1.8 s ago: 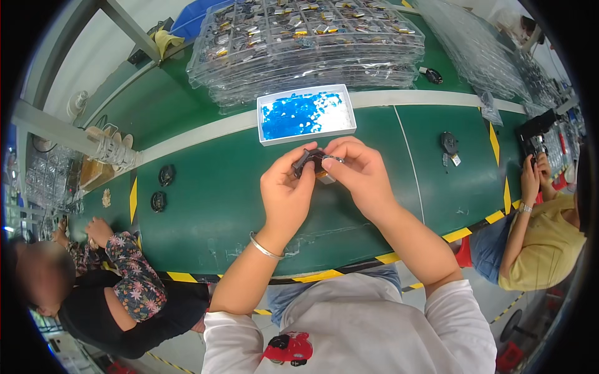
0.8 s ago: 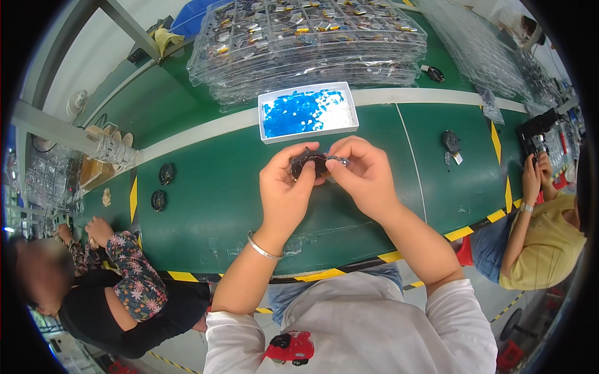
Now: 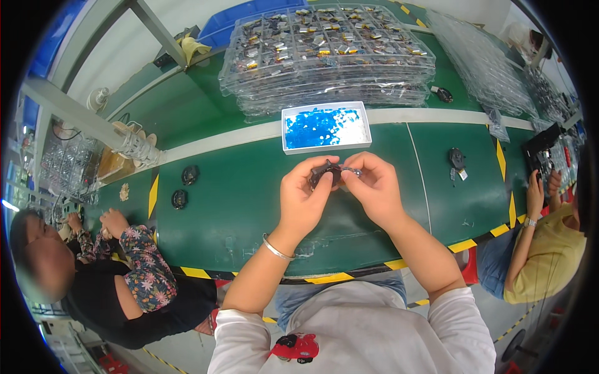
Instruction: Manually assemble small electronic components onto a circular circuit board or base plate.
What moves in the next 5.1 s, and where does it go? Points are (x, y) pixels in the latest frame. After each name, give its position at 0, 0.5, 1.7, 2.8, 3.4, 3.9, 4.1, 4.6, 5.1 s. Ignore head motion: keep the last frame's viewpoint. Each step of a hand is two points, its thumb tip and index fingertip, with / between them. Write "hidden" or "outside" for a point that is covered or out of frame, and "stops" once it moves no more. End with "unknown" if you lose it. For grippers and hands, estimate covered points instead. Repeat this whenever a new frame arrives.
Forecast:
round black watch case: (325, 173) (299, 225) (267, 257) (274, 254) (330, 174) (314, 176) (315, 181) (320, 183) (312, 184)
small circuit board with battery: (351, 171) (325, 221) hidden hidden hidden (330, 154) (330, 159) (315, 156) (314, 157)
left hand: (329, 172)/(333, 158) (303, 218)/(308, 210) (260, 258)/(262, 254) (275, 253)/(281, 248) (323, 162)/(331, 158) (304, 161)/(321, 158) (320, 167)/(326, 165) (323, 160)/(328, 156) (324, 167)/(325, 163)
right hand: (344, 176)/(346, 176) (319, 225)/(327, 223) (279, 252)/(269, 240) (304, 246)/(306, 244) (352, 156)/(348, 153) (349, 157)/(343, 150) (347, 161)/(342, 154) (339, 169)/(337, 165) (346, 158)/(346, 155)

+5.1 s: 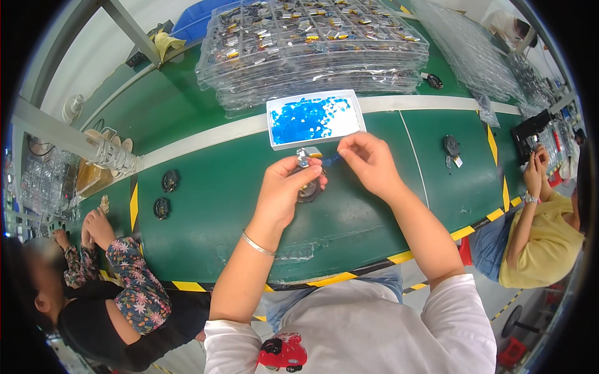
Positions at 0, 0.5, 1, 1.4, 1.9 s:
round black watch case: (307, 186) (306, 187) (317, 178) (320, 178) (328, 179)
small circuit board with battery: (307, 156) (301, 159) (331, 152) (325, 148) (331, 151)
right hand: (340, 155)/(340, 152) (336, 165)/(333, 150) (332, 176)/(334, 167) (335, 172)/(335, 167) (334, 173)/(342, 166)

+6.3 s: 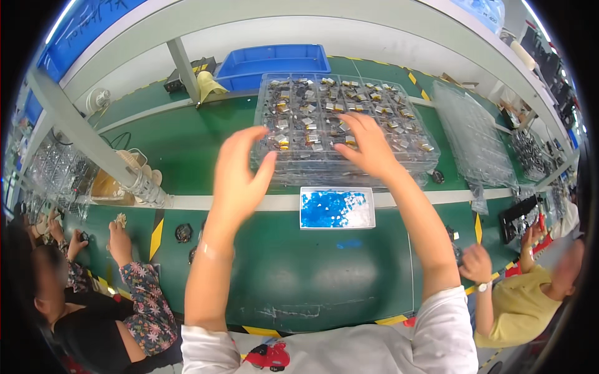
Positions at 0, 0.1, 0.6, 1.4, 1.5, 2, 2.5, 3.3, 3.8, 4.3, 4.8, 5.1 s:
bunch of circuit boards with batteries: hidden hidden (296, 136) (299, 141) (296, 139) (292, 146) (276, 134) (329, 290) (320, 284) stops
bunch of circuit boards with batteries: hidden hidden (335, 134) (339, 133) (338, 132) (358, 132) (366, 123) (354, 284) stops
small circuit board with battery: hidden hidden hidden hidden hidden hidden hidden hidden (329, 125) (366, 140) (364, 271) (358, 281)
left hand: (259, 171)/(252, 146) (277, 146)/(270, 122) (297, 141)/(303, 129) (299, 143)/(295, 133) (307, 151)/(300, 138) (301, 155)/(298, 148) (284, 120)/(282, 118) (336, 298)/(333, 265) (260, 139)/(252, 122) (258, 138)/(249, 135) (259, 147)/(267, 136) (264, 141)/(263, 131)
right hand: (344, 151)/(347, 124) (325, 144)/(326, 117) (340, 149)/(337, 130) (336, 143)/(338, 129) (341, 141)/(340, 129) (358, 143)/(351, 124) (366, 127)/(363, 115) (360, 288)/(353, 272) (339, 122)/(328, 120) (373, 133)/(367, 130) (370, 263)/(365, 258) (363, 280)/(359, 276)

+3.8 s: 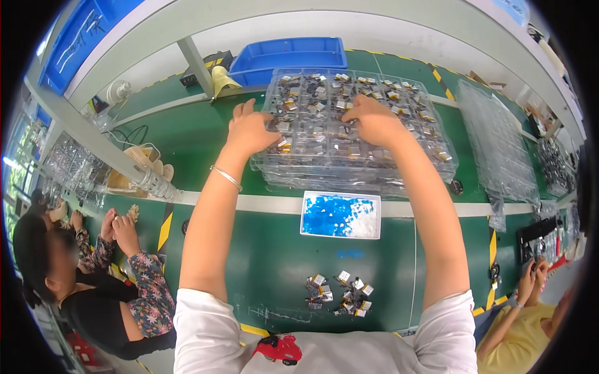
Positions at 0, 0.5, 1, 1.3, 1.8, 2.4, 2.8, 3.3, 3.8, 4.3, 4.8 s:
small circuit board with battery: (348, 126) (384, 147) (365, 285) (360, 293) hidden hidden hidden hidden hidden hidden hidden
small circuit board with battery: (283, 143) (278, 141) (281, 139) (282, 132) (316, 263) (313, 277) hidden hidden hidden hidden hidden
small circuit board with battery: hidden hidden hidden hidden hidden hidden hidden hidden (332, 262) (341, 280) (342, 284)
left hand: (276, 137)/(268, 119) (270, 138)/(262, 133) (272, 146)/(282, 135) (276, 140)/(277, 129) (305, 267)/(306, 255) (264, 135)/(253, 130) (266, 135)/(248, 122) (271, 137)/(256, 122) (329, 241)/(330, 241) (341, 272)/(344, 272) (340, 276)/(344, 277)
right hand: (359, 124)/(348, 121) (391, 139)/(385, 135) (374, 278)/(368, 272) (365, 292)/(362, 288) (366, 291)/(363, 285) (361, 286)/(362, 271) (321, 323)/(307, 295) (341, 297)/(342, 271) (365, 263)/(363, 254) (348, 270)/(345, 265) (347, 271)/(343, 266)

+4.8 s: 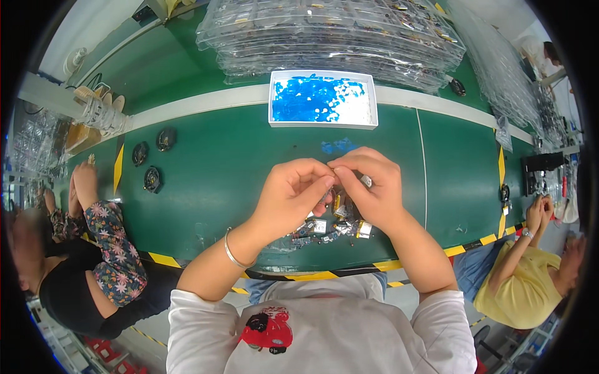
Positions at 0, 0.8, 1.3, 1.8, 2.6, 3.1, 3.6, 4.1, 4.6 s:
round black watch case: hidden (197, 129) (197, 129) (197, 129) (207, 123) (282, 153) (324, 167) (326, 174) (319, 174)
small circuit board with battery: (335, 192) (332, 173) (334, 175) (332, 164) (350, 180) stops
left hand: (330, 180)/(336, 181) (326, 171)/(330, 171) (326, 174)/(329, 175) (318, 160)/(330, 154) (208, 127)/(188, 115) (285, 152)/(288, 139) (327, 168)/(334, 145) (326, 172)/(337, 153) (327, 167)/(332, 163)
right hand: (339, 171)/(334, 164) (358, 147)/(359, 141) (364, 135)/(364, 130) (341, 168)/(340, 155) (345, 178)/(343, 171) (350, 180)/(349, 170) (350, 175)/(349, 168) (351, 178)/(353, 174) (345, 182)/(348, 178)

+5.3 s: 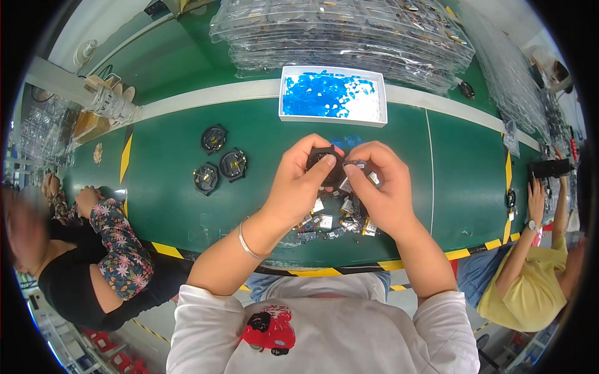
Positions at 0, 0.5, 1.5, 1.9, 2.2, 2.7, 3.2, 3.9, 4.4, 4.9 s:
round black watch case: (325, 166) (329, 171) (321, 179) (327, 181) (327, 184) (309, 171) (335, 172) (336, 177) (326, 175) (436, 138)
small circuit board with battery: (358, 171) (360, 167) (350, 168) (325, 147) (328, 150) (306, 137) (340, 138) (351, 150) (332, 145) hidden
left hand: (333, 155)/(338, 155) (331, 162)/(343, 153) (344, 172)/(337, 175) (335, 159)/(339, 156) (337, 163)/(340, 158) (316, 145)/(317, 145) (333, 169)/(343, 148) (338, 175)/(348, 152) (329, 161)/(337, 156) (335, 187)/(339, 164)
right hand: (350, 170)/(349, 165) (353, 168)/(354, 163) (361, 167)/(357, 156) (353, 166)/(350, 160) (358, 167)/(358, 164) (373, 150)/(369, 142) (360, 168)/(361, 161) (354, 172)/(354, 166) (372, 158)/(365, 151) (451, 135)/(448, 132)

